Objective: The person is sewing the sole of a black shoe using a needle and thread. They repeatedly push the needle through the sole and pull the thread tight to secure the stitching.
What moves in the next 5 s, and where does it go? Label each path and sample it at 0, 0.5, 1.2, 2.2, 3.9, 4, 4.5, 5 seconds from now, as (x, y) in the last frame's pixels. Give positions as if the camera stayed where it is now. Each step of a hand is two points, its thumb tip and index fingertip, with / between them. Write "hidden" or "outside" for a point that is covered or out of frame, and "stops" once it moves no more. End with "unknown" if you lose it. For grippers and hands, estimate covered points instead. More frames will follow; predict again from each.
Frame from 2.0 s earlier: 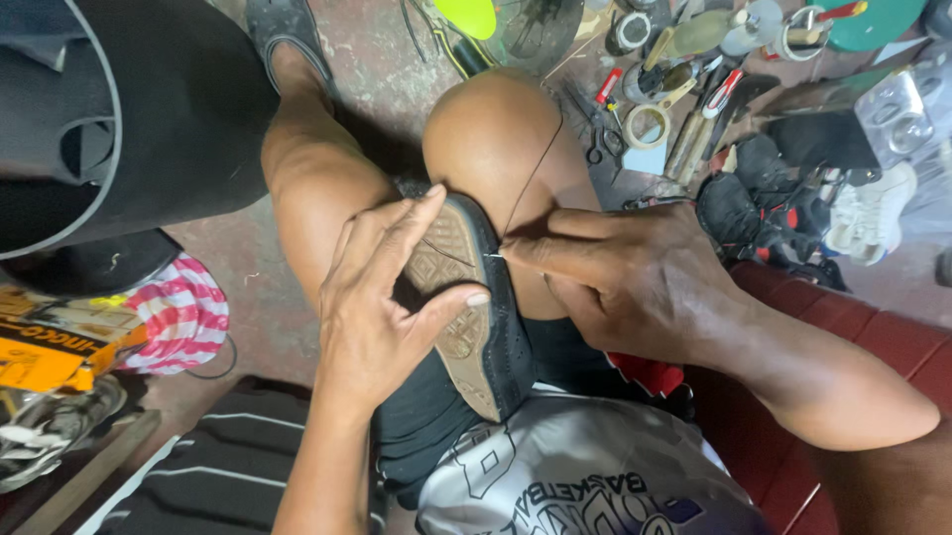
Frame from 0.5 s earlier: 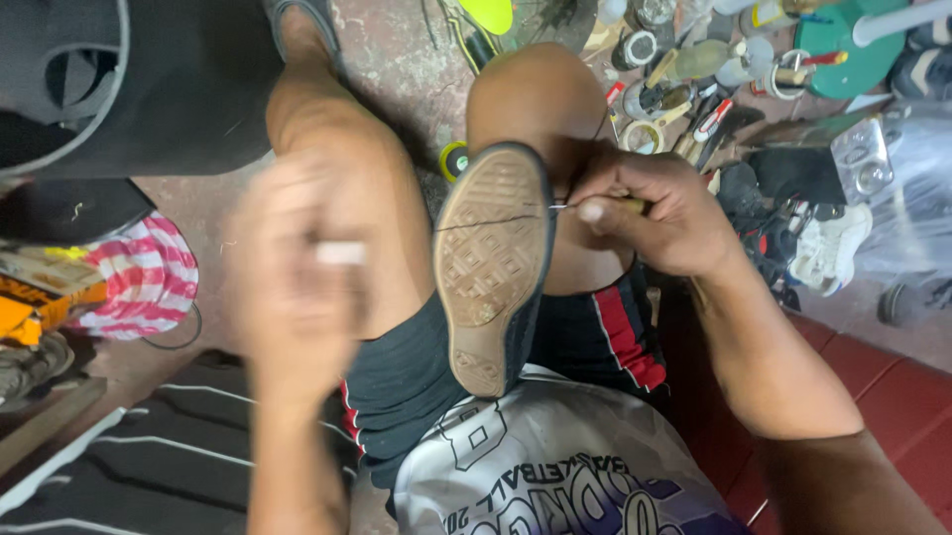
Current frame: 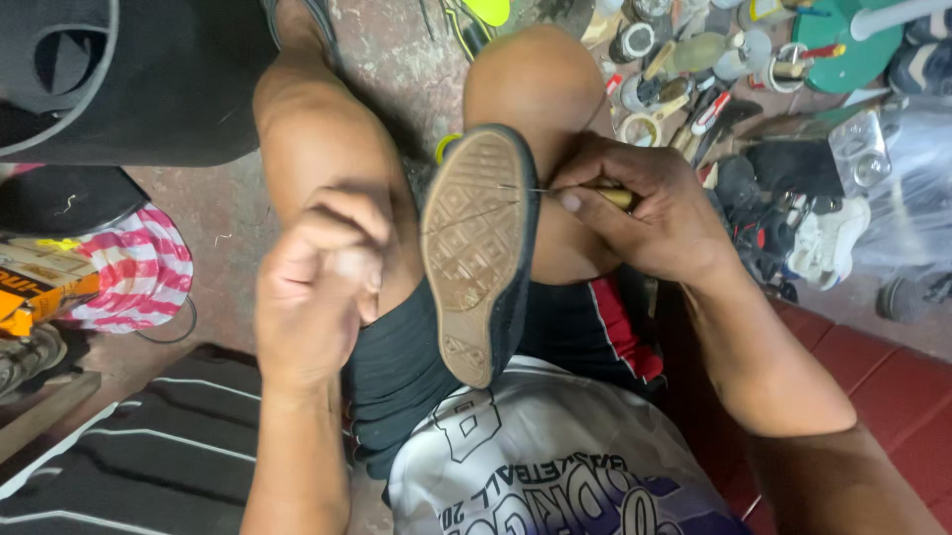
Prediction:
black shoe with tan sole: (479, 256) (502, 272) (498, 264) (511, 241) (550, 241) (544, 244) (498, 261) (491, 261)
wooden-handled stitching awl: (583, 192) (533, 206) (528, 200) (645, 206) (653, 183) (581, 228) (613, 206) (569, 204)
black thread: (461, 220) (570, 154) (584, 137) (567, 196) (579, 179) (564, 184) (495, 204) (481, 216)
left hand: (375, 245)/(370, 249) (472, 209)/(480, 194) (474, 218)/(466, 193) (571, 230)/(569, 190) (568, 239)/(517, 75) (566, 240)/(520, 79) (479, 254)/(438, 154) (452, 234)/(436, 227)
right hand: (569, 200)/(568, 192) (554, 209)/(553, 195) (540, 222)/(560, 196) (599, 228)/(669, 206) (679, 211)/(684, 178) (619, 216)/(598, 177) (567, 261)/(566, 162) (507, 245)/(517, 163)

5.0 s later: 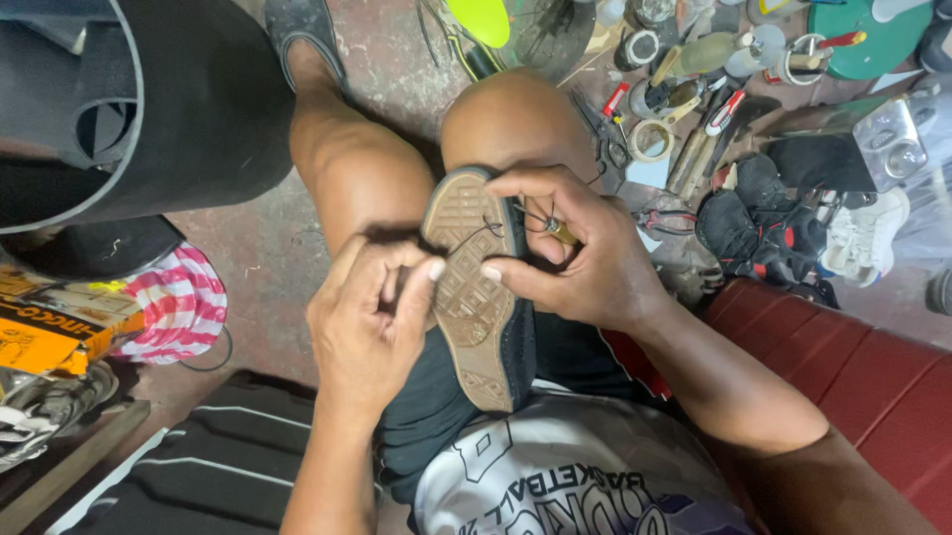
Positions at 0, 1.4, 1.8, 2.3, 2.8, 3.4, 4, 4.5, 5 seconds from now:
black shoe with tan sole: (478, 287) (494, 277) (494, 273) (487, 277) (496, 283) (498, 281) (501, 285) (519, 286) (503, 267)
wooden-handled stitching awl: (553, 226) (558, 233) (567, 216) (548, 223) (556, 257) (546, 228) (639, 179) (572, 180) (591, 165)
black thread: (467, 241) (409, 249) (408, 245) (363, 251) (384, 241) (381, 197) (531, 226) (576, 154) (374, 181)
left hand: (438, 261)/(421, 256) (427, 259)/(370, 291) (397, 273)/(358, 310) (221, 286)/(252, 310) (415, 262)/(388, 239) (384, 245)/(361, 271) (466, 262)/(446, 245) (501, 261)/(464, 245) (305, 221)/(308, 225)
right hand: (494, 269)/(497, 188) (492, 265)/(497, 174) (502, 257)/(502, 157) (491, 268)/(497, 157) (493, 321)/(511, 186) (481, 295)/(511, 169) (612, 184)/(597, 211) (550, 200)/(561, 233) (568, 165)/(567, 201)

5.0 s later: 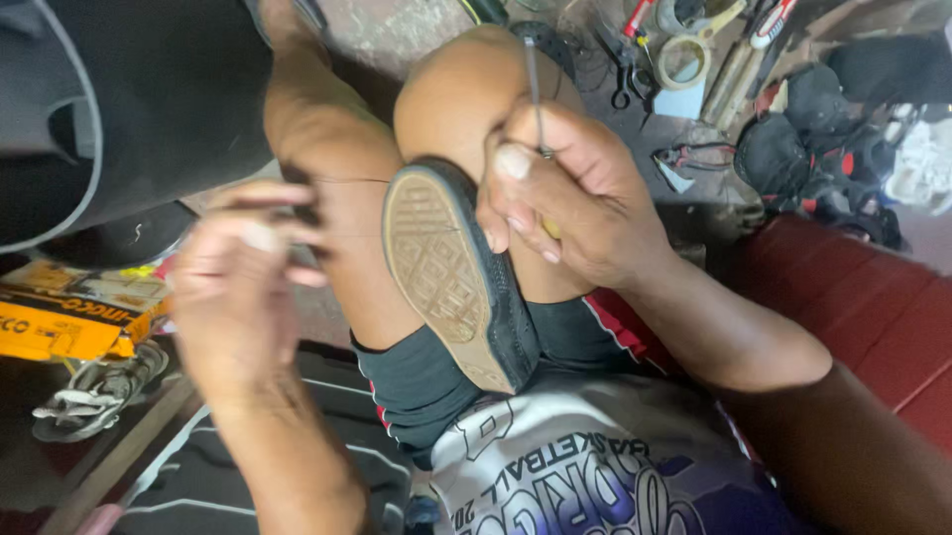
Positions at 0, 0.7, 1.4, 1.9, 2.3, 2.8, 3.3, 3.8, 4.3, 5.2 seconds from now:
black shoe with tan sole: (458, 276) (465, 285) (461, 293) (458, 279) (457, 292) (444, 298) (461, 295) (468, 285) (466, 282) (480, 283)
wooden-handled stitching awl: (544, 156) (612, 183) (486, 272) (490, 248) (499, 231) (492, 242) (558, 226) (583, 210) (520, 212) (498, 219)
black thread: (350, 180) (309, 209) (306, 213) (306, 213) (306, 213) (306, 213) (306, 213) (329, 200) (328, 200) (317, 207)
left hand: (270, 237)/(274, 240) (477, 280)/(394, 149) (498, 318)/(402, 181) (511, 321)/(408, 172) (486, 275)/(425, 175) (481, 285)/(417, 179) (454, 295)/(378, 207) (338, 299)/(329, 283) (371, 244)/(393, 235) (457, 242)/(436, 204)
right hand: (518, 160)/(524, 198) (628, 136)/(571, 144) (538, 289)/(503, 257) (551, 268)/(510, 241) (559, 242)/(520, 223) (553, 241)/(511, 231) (534, 240)/(534, 230) (559, 222)/(545, 210) (540, 221)/(528, 205) (500, 244)/(533, 213)

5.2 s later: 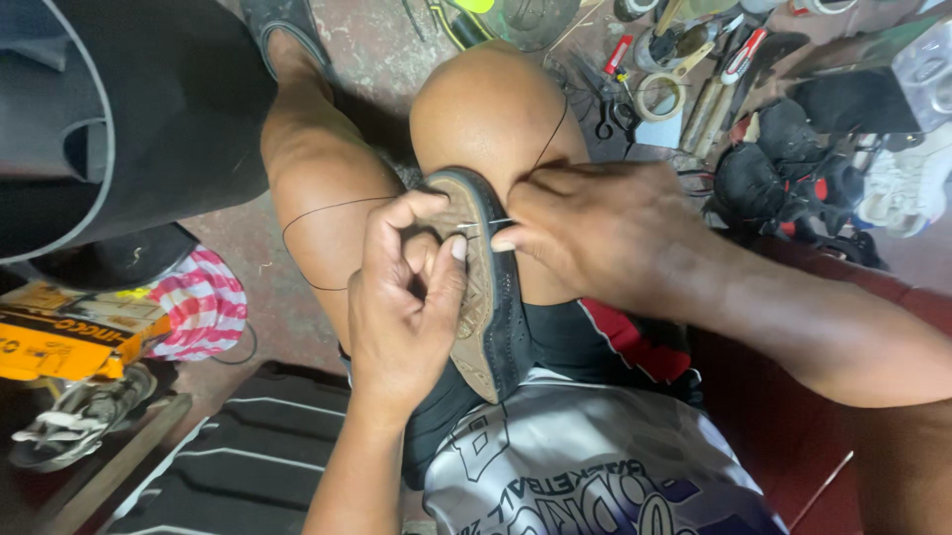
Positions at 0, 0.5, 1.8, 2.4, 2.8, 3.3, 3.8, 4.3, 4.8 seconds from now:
black shoe with tan sole: (480, 285) (476, 272) (509, 291) (496, 282) (510, 300) (475, 287) (474, 301) (462, 295) (478, 284)
wooden-handled stitching awl: (498, 223) (634, 154) (600, 219) (543, 236) (508, 247) (546, 218) (532, 233) (529, 239) (500, 216)
black thread: (320, 210) (534, 179) (341, 195) (323, 214) (341, 197) (460, 235) (498, 228) (360, 251) (355, 200)
left hand: (458, 245)/(439, 207) (505, 251)/(428, 196) (516, 269)/(488, 129) (513, 269)/(420, 108) (499, 262)/(464, 142) (423, 293)/(406, 288) (438, 276)/(413, 266) (234, 323)/(265, 340) (417, 271)/(373, 282)
right hand: (500, 247)/(533, 217) (578, 183)/(643, 182) (526, 261)/(526, 230) (888, 68)/(897, 76) (543, 219)/(517, 171) (482, 263)/(485, 185) (472, 277)/(469, 207) (466, 284)/(465, 191) (467, 309)/(468, 161)

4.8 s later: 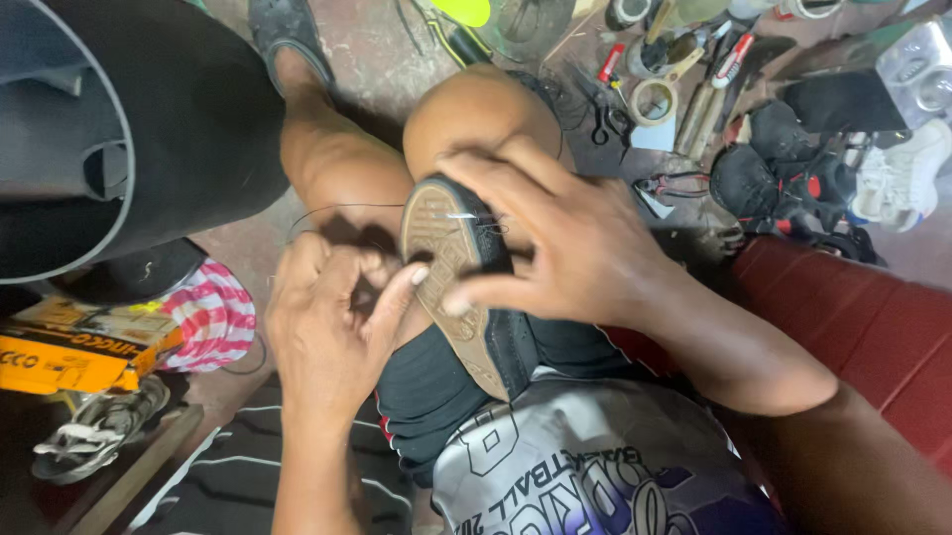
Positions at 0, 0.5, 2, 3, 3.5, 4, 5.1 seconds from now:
wooden-handled stitching awl: (488, 220) (518, 220) (531, 213) (476, 285) (504, 245) (504, 242) (562, 217)
black thread: (350, 207) (383, 216) (332, 252) (297, 233) (297, 233) (297, 233) (355, 265)
left hand: (410, 274)/(368, 285) (356, 243)/(350, 277) (498, 285)/(411, 182) (503, 335)/(413, 214) (494, 287)/(446, 196) (495, 282)/(445, 187) (298, 277)/(246, 234)
right hand: (457, 309)/(457, 167) (475, 296)/(464, 184) (524, 168)/(511, 207) (533, 301)/(496, 273) (562, 263)/(523, 241) (547, 242)/(520, 236) (536, 228)/(527, 219)

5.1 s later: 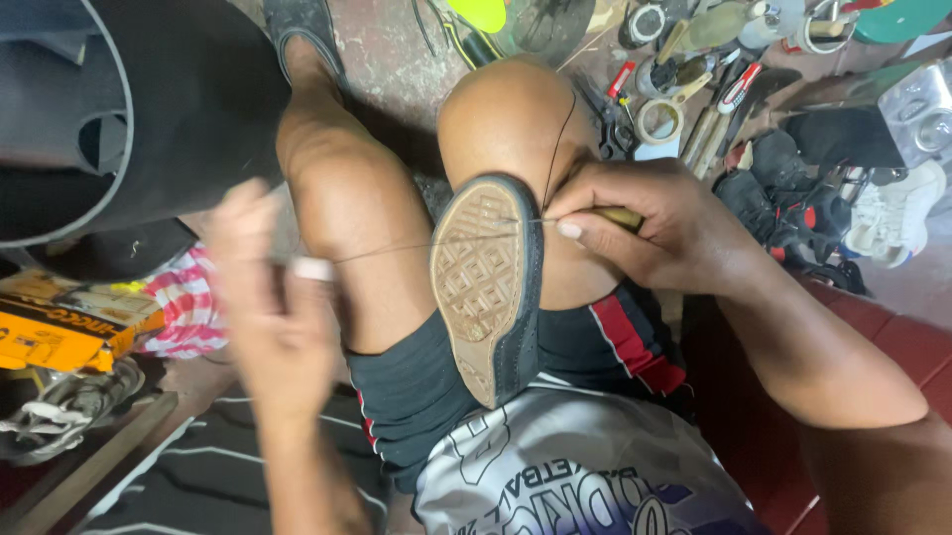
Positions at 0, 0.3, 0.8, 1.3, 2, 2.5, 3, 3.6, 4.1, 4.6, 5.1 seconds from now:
black shoe with tan sole: (486, 287) (489, 284) (504, 288) (508, 287) (515, 278) (532, 284) (535, 277) (532, 294) (540, 276) (558, 269) (489, 294)
wooden-handled stitching awl: (595, 217) (598, 212) (532, 220) (535, 225) (635, 185) (632, 234) (597, 188) (665, 246) (636, 228) (618, 216) (587, 210)
black thread: (390, 248) (443, 260) (570, 138) (571, 135) (573, 196) (591, 239) (594, 151) (597, 259) (580, 186) (596, 197) (494, 218)
left hand: (322, 258)/(277, 210) (391, 275)/(381, 271) (462, 227)/(478, 213) (482, 242)/(467, 197) (541, 262)/(481, 194) (563, 252)/(562, 222) (501, 231)/(492, 213) (518, 272)/(521, 186) (563, 272)/(509, 138) (580, 254)/(523, 97) (466, 280)/(408, 190)
right hand: (568, 226)/(560, 217) (567, 226)/(559, 216) (561, 226)/(553, 210) (563, 234)/(574, 219) (583, 207)/(649, 192) (578, 259)/(659, 229) (549, 263)/(567, 208) (607, 278)/(614, 268) (749, 87)/(748, 88) (668, 225)/(657, 187) (532, 262)/(525, 164)

